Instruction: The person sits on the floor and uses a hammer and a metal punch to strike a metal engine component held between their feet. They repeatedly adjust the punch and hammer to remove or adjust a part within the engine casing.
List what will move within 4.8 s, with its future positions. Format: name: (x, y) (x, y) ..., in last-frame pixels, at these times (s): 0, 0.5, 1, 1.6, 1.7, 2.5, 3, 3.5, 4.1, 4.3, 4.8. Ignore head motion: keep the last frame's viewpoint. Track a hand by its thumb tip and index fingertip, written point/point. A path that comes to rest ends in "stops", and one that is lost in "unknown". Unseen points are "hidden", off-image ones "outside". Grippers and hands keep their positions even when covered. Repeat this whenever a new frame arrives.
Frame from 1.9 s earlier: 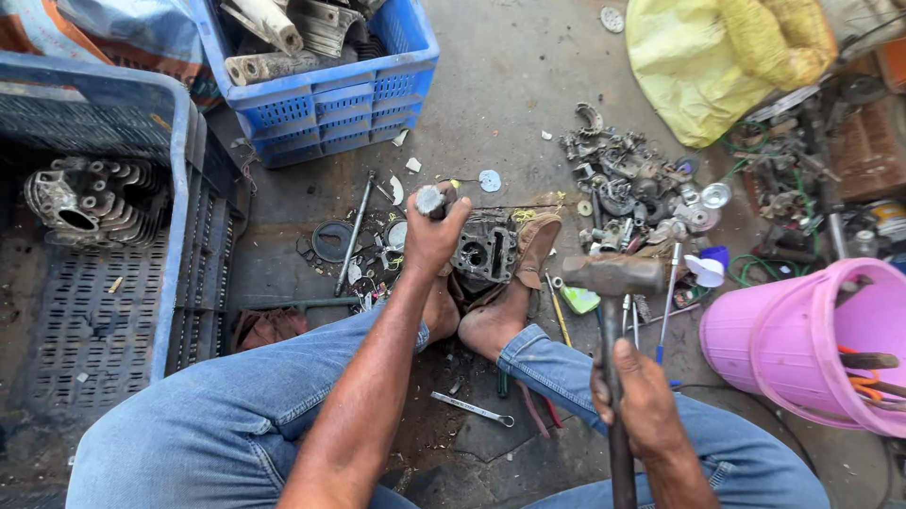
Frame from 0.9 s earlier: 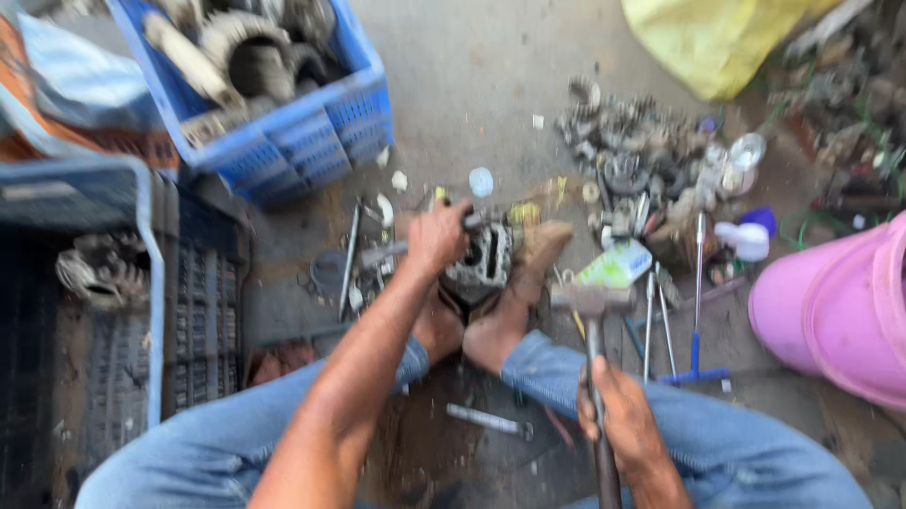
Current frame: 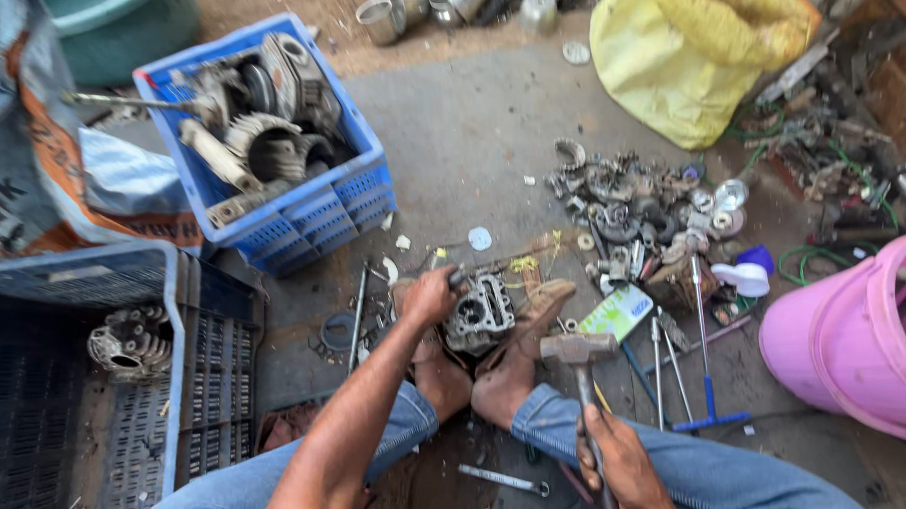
sledge hammer with dark handle: (585, 382) (581, 390) (577, 395) (581, 399) (584, 401) (586, 388) (596, 376) (597, 390) (617, 382) (636, 380) (633, 383)
metal punch with mushroomed head: (436, 290) (436, 290) (436, 306) (445, 299) (445, 294) (499, 341) (509, 365) (520, 364) (516, 363) stops
left hand: (466, 289)/(456, 268) (464, 296)/(459, 281) (462, 316)/(452, 288) (471, 303)/(467, 295) (471, 288)/(467, 287) (528, 344)/(524, 339) (546, 371)/(527, 363) (545, 391)/(546, 371) (546, 387)/(537, 371) (552, 384)/(539, 368) (547, 374)/(536, 361)
right hand: (593, 412)/(577, 435) (588, 412)/(573, 439) (582, 417)/(570, 446) (589, 417)/(572, 446) (593, 419)/(575, 448) (592, 410)/(576, 437) (599, 394)/(586, 423) (602, 402)/(589, 427) (623, 408)/(603, 429) (642, 415)/(619, 430) (642, 418)/(621, 438)

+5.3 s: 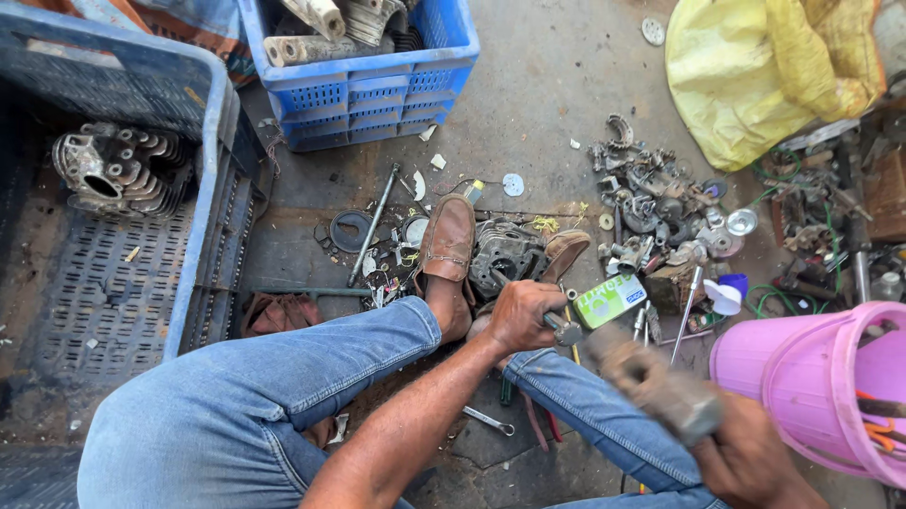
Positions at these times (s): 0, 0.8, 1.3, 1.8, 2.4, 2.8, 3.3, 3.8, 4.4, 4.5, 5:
sledge hammer with dark handle: (662, 393) (665, 368) (683, 403) (661, 394) (640, 387) (634, 382) (591, 379) (625, 467) (696, 453) (713, 449) (700, 407)
right hand: (684, 420)/(680, 393) (678, 405)/(691, 387) (682, 448)/(659, 406) (653, 431)/(623, 411) (635, 419)/(608, 402) (629, 413)/(600, 398) (597, 410)/(577, 400) (667, 458)/(662, 434) (668, 489)/(633, 438) (684, 490)/(649, 437) (693, 432)/(659, 405)

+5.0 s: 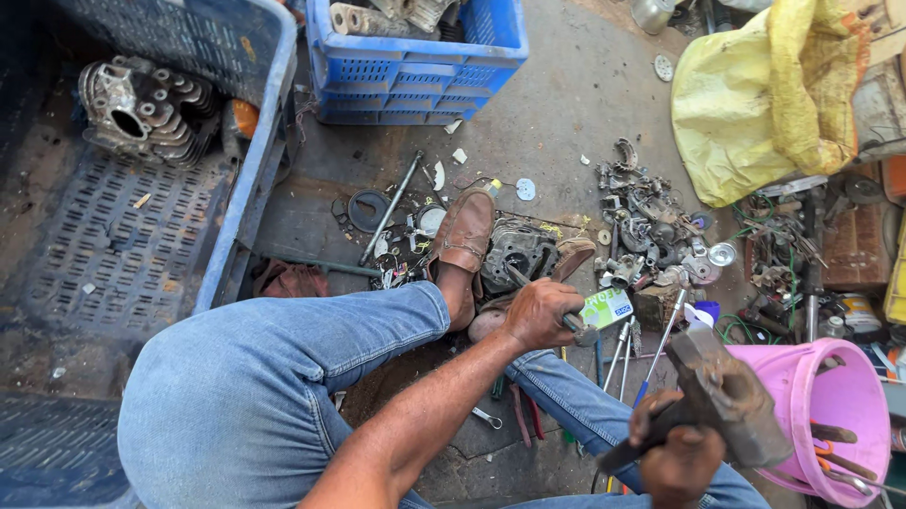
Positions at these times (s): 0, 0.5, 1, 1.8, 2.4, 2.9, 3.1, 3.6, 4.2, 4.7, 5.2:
sledge hammer with dark handle: (701, 410) (678, 350) (770, 417) (668, 348) (728, 394) (715, 392) stops
left hand: (571, 330)/(573, 314) (580, 325)/(577, 313) (570, 321)/(570, 309) (571, 329)/(574, 310) (578, 339)/(577, 326) (597, 329)/(577, 321) (610, 336)/(581, 329) (610, 331)/(584, 328) (598, 331)/(591, 324) (598, 327)/(593, 320) (599, 328)/(594, 314)
right hand: (696, 430)/(660, 406) (696, 372)/(699, 394) (739, 414)/(726, 380) (685, 382)/(683, 360) (749, 425)/(696, 419) (733, 420)/(682, 419) (735, 420)/(685, 419) (734, 412)/(684, 412) stops

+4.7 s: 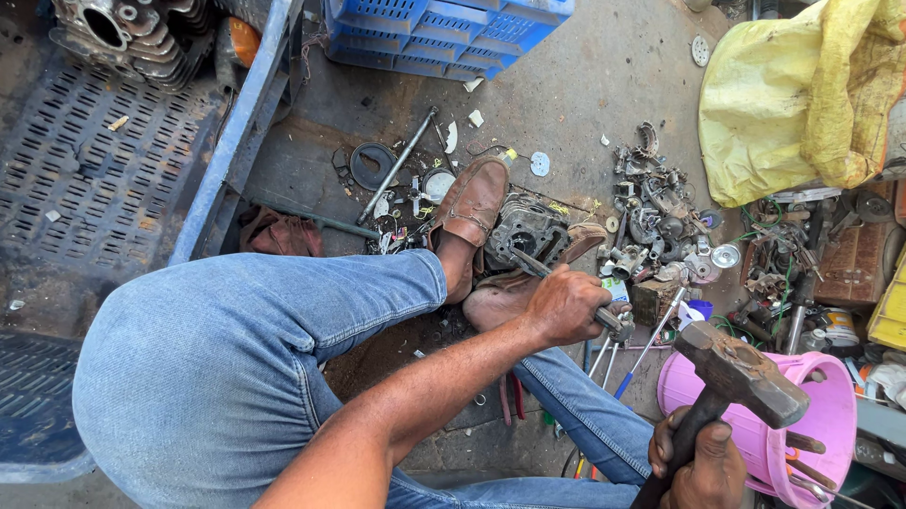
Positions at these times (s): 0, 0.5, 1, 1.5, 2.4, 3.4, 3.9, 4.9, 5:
sledge hammer with dark handle: (712, 402) (711, 398) (707, 395) (703, 395) (730, 418) (616, 369) (449, 376) (484, 384) (484, 384)
metal punch with mushroomed head: (568, 290) (567, 289) (566, 291) (566, 286) (557, 289) (536, 210) (449, 186) (462, 216) (458, 212)
left hand: (599, 319)/(595, 311) (599, 320)/(597, 306) (602, 320)/(597, 309) (606, 314)/(600, 301) (584, 318)/(580, 305) (580, 205)/(562, 193) (499, 177)/(481, 192) (504, 214)/(466, 246) (502, 211)/(465, 243)
right hand: (730, 426)/(676, 419) (727, 423)/(674, 417) (724, 420)/(672, 416) (721, 420)/(673, 414) (696, 407)/(711, 394) (586, 401)/(575, 400) (453, 411)/(458, 396) (516, 286)/(548, 216) (523, 269)/(539, 209)

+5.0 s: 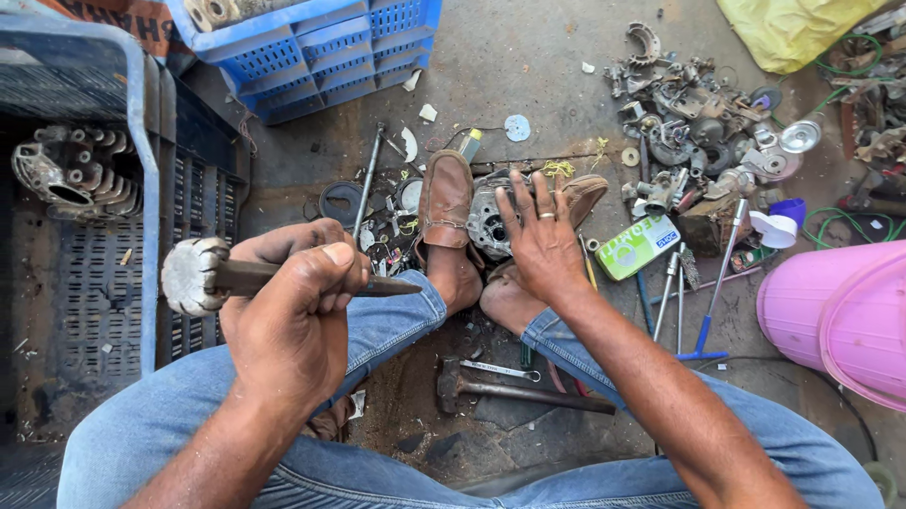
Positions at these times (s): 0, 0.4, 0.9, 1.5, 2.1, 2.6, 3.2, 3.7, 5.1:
sledge hammer with dark handle: (495, 390) (495, 390) (495, 390) (495, 390) (495, 390) (495, 390) (495, 391) (489, 389) (542, 420)
metal punch with mushroomed head: (280, 280) (275, 282) (276, 287) (287, 274) (303, 278) (310, 282) (393, 247) (465, 206) (516, 189)
grey metal engine cylinder head: (501, 219) (512, 209) (582, 174) (507, 218) (501, 214) (497, 221) (502, 211) stops
left hand: (336, 256)/(308, 304) (334, 256)/(315, 301) (329, 263)/(301, 312) (329, 256)/(308, 297) (350, 259)/(325, 297) (356, 258)/(339, 296) (433, 233)/(420, 253) (495, 197)/(490, 201) (552, 187)/(538, 198)
right hand: (520, 250)/(505, 185) (526, 251)/(532, 165) (561, 210)/(620, 145) (529, 251)/(503, 184) (523, 256)/(511, 154) (523, 240)/(494, 190) (520, 393)/(527, 372) (509, 384)/(516, 387) (574, 491)/(575, 450)

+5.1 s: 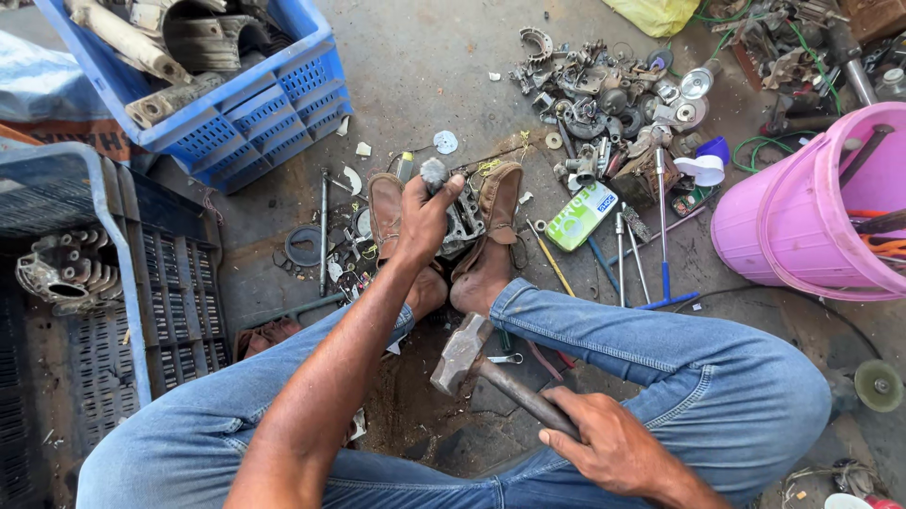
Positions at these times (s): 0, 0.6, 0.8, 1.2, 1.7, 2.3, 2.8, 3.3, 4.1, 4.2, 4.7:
sledge hammer with dark handle: (495, 376) (550, 343) (572, 294) (510, 261) (676, 162) (602, 219) (486, 218) (505, 334) (480, 380) (480, 381) (474, 392)
metal punch with mushroomed head: (432, 188) (440, 193) (432, 207) (444, 217) (453, 209) (446, 198) (447, 205) (379, 162) (408, 182) (407, 181) (387, 178)
left hand: (460, 177)/(454, 191) (466, 185)/(453, 202) (463, 193)/(452, 213) (472, 198)/(462, 208) (471, 204)/(465, 198) (472, 194)/(468, 189) (468, 190)/(456, 179) (414, 155)/(402, 176) (440, 185)/(419, 198) (438, 182)/(422, 194) (419, 172)/(409, 187)
right hand: (544, 436)/(542, 402) (573, 419)/(568, 402) (583, 351)/(576, 359) (551, 314)/(539, 328) (671, 258)/(649, 292) (659, 273)/(649, 306) (558, 258)/(560, 292) (532, 377)/(548, 390) (491, 399)/(504, 405) (489, 400)/(503, 406) (480, 411)/(497, 418)

